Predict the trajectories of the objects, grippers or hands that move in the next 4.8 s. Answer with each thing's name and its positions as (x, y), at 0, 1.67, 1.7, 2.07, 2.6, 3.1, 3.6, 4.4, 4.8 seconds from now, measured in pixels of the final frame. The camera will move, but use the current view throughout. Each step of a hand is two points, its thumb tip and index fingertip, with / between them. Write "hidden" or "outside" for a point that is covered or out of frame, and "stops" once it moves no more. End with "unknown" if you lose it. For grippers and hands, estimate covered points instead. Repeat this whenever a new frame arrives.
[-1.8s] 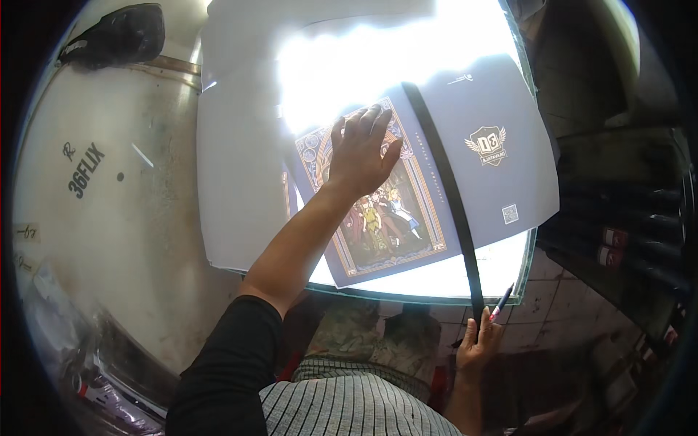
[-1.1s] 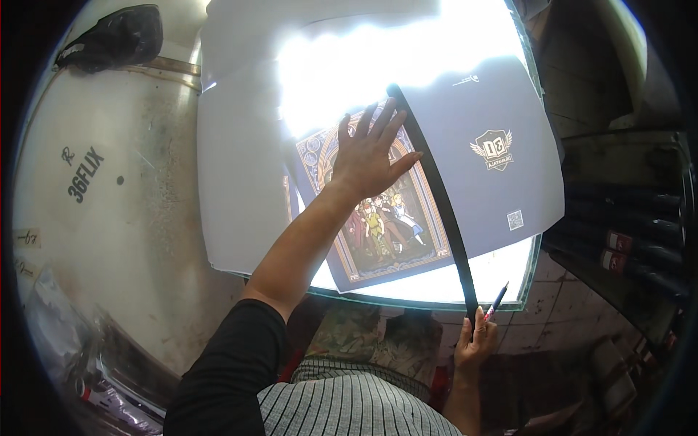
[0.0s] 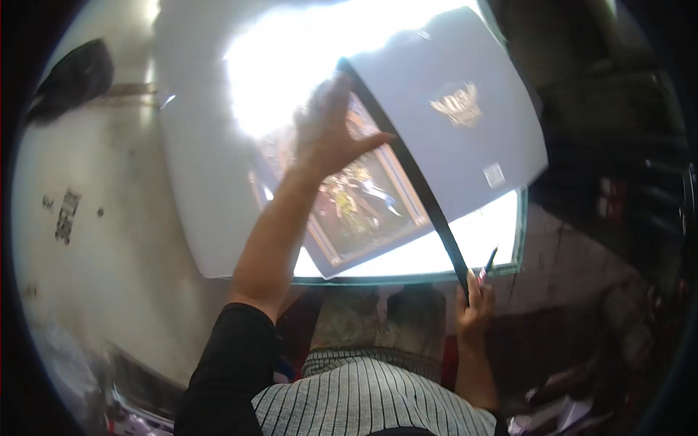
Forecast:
long black ruler: (414, 174) (411, 179) (410, 179) (414, 167) (414, 166) (414, 167) (413, 166) (410, 158) (410, 159)
left hand: (390, 139)/(346, 73) (387, 146)/(341, 71) (386, 147)/(341, 71) (396, 155)/(347, 74) (398, 156)/(351, 75) unknown

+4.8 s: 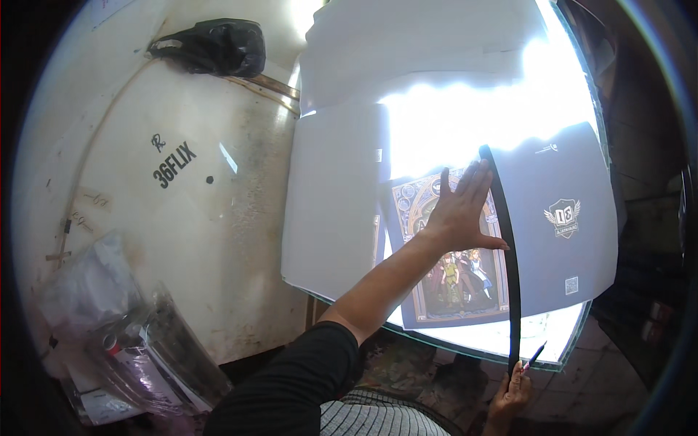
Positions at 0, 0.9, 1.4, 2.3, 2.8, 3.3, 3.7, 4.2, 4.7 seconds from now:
long black ruler: (510, 252) (506, 273) (498, 269) (508, 271) (510, 269) (512, 267) (513, 265) (509, 286) (512, 284)
blue and pink pen: (532, 360) (529, 359) (529, 358) (532, 357) (576, 243) (518, 159) (539, 322) (590, 333) (597, 311)
right hand: (504, 375)/(520, 359) (501, 374)/(517, 359) (501, 373)/(517, 358) (502, 374)/(520, 358) (579, 259)/(577, 237) (516, 151)/(510, 146) (542, 324)/(538, 317) (575, 345)/(590, 334) (571, 306)/(590, 299)

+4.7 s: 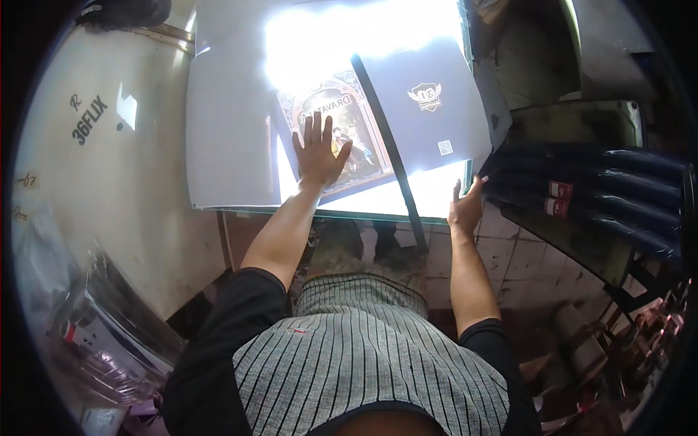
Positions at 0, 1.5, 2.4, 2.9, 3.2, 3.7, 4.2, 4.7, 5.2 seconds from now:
long black ruler: (393, 150) (393, 150) (393, 150) (390, 143) (386, 137) (381, 137) (383, 127) stops
blue and pink pen: (484, 179) (479, 184) (484, 189) (453, 227) (443, 229) (433, 228) (432, 219) (430, 219) (426, 218)
left hand: (349, 142)/(327, 114) (336, 145)/(319, 120) (344, 150)/(327, 123) (361, 101)/(346, 74) (363, 92)/(348, 67) (362, 94)/(350, 68) (362, 79)/(347, 54) (362, 79)/(348, 54) unknown
right hand: (457, 176)/(475, 170) (447, 182)/(464, 175) (456, 182)/(473, 181) (415, 238)/(428, 225) (416, 245)/(423, 225) (408, 243)/(415, 223) (416, 233)/(418, 213) (414, 230)/(416, 213) (415, 234)/(410, 216)

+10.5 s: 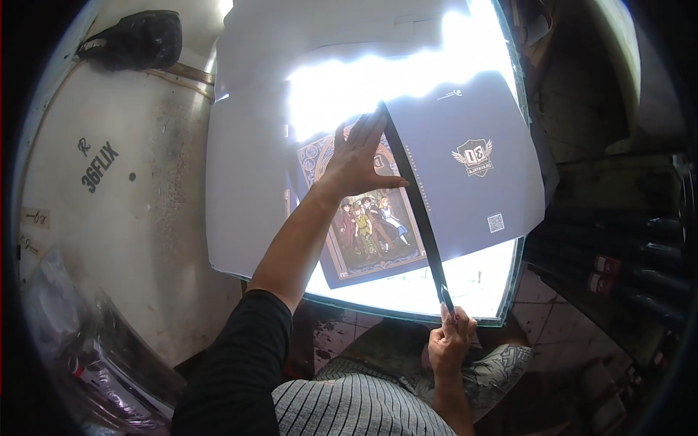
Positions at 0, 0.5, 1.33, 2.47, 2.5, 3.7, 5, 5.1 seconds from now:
blue and pink pen: (449, 305) (449, 304) (452, 308) (454, 304) (453, 304) (453, 303) (455, 298) (464, 296)

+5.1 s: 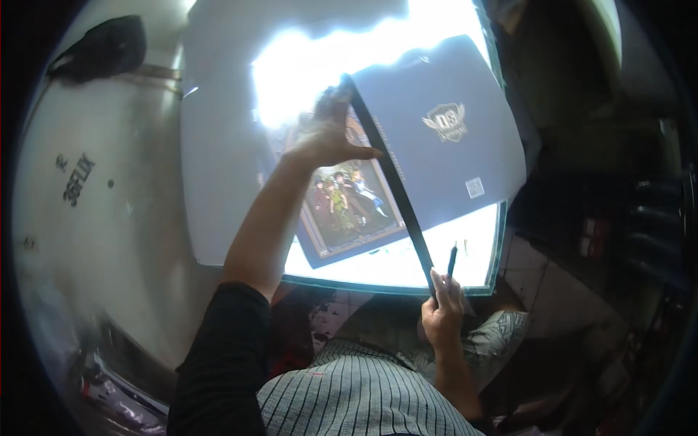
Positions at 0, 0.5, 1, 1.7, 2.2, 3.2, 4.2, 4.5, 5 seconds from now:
long black ruler: (396, 186) (398, 187) (401, 188) (405, 189) (396, 176) (443, 164) (450, 148) (419, 148) (422, 157)
blue and pink pen: (450, 266) (503, 165) (380, 83) (475, 316) (464, 253) (495, 255) (500, 241) (474, 227) (467, 233)
printed book cover sheet: (390, 156) (390, 156) (390, 156) (390, 156) (391, 153) outside outside stops
printed book cover sheet: (221, 177) (221, 177) (221, 177) (221, 177) (221, 177) (221, 177) (333, 169) (347, 174) (358, 172)
right hand: (432, 296)/(431, 269) (494, 188)/(501, 157) (372, 79)/(375, 73) (468, 318)/(473, 306) (429, 274)/(440, 259) (457, 281)/(471, 256) (462, 266)/(477, 248) (437, 258)/(448, 237) (436, 262)/(446, 243)

